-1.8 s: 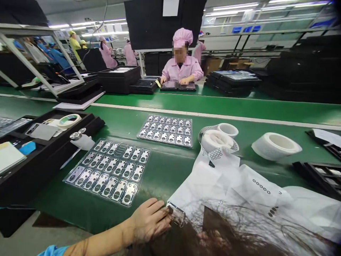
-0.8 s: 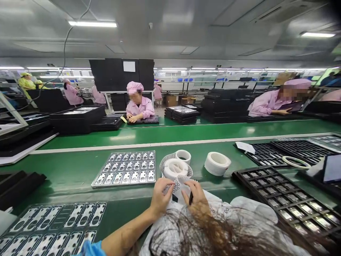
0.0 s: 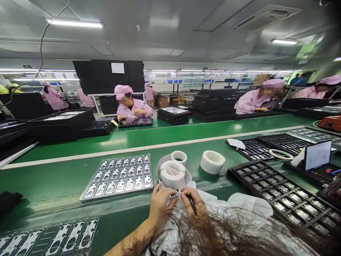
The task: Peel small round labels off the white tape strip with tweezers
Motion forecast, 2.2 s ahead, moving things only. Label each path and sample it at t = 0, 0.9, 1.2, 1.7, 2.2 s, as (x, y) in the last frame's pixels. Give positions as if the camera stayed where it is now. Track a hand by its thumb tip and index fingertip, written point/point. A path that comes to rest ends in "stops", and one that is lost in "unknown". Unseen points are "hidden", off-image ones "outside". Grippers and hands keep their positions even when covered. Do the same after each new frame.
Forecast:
black tweezers: (191, 203) (188, 208) stops
right hand: (183, 194)/(182, 196) (184, 205)/(184, 208) (183, 206)/(181, 210) stops

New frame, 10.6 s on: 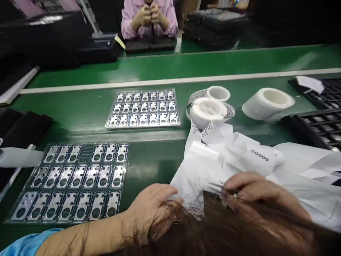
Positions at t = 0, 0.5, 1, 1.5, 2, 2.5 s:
black tweezers: hidden (219, 137) (213, 140) stops
white tape strip with dense ring labels: (207, 130) (197, 127) (194, 129) stops
left hand: (175, 211)/(182, 200) (194, 133)/(192, 129) (190, 132)/(193, 128) (189, 134)/(192, 128) (190, 133)/(193, 131) (190, 135)/(194, 127)

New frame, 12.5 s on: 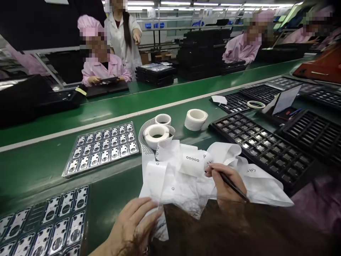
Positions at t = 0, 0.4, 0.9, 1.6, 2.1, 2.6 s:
black tweezers: (230, 183) (218, 167) (210, 164) (218, 165) (220, 170) (220, 171)
left hand: (161, 222)/(166, 216) (202, 165)/(196, 153) (195, 159)/(194, 158) (196, 161)/(196, 160) stops
right hand: (213, 173)/(211, 171) (208, 160)/(207, 157) (200, 162)/(200, 156) (213, 166)/(212, 166) (206, 167)/(211, 168) (205, 168)/(211, 170)

